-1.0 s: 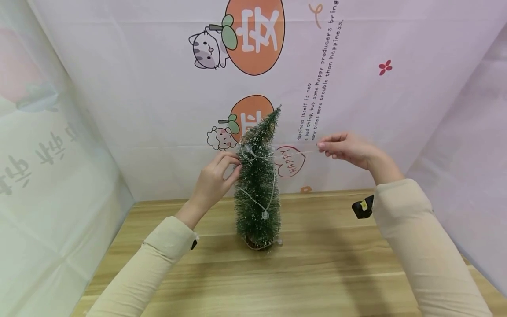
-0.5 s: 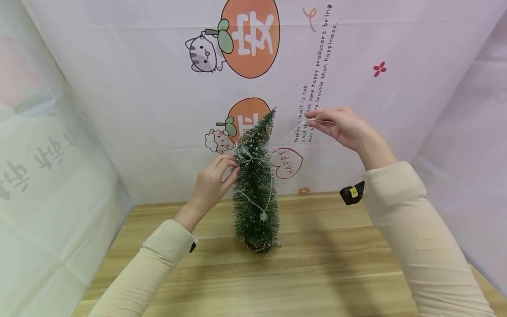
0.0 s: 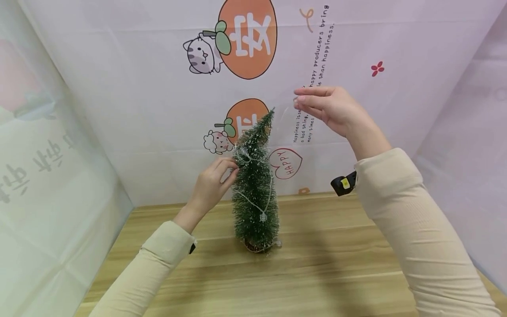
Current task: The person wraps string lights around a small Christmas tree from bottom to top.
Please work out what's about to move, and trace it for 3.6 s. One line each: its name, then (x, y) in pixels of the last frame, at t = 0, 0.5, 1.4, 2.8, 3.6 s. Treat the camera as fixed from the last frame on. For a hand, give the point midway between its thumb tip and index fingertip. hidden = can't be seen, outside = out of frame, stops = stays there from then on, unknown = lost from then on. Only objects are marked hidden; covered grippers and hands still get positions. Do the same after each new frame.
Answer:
right hand: (301, 96) (280, 95) (281, 121) (281, 134) (278, 131)

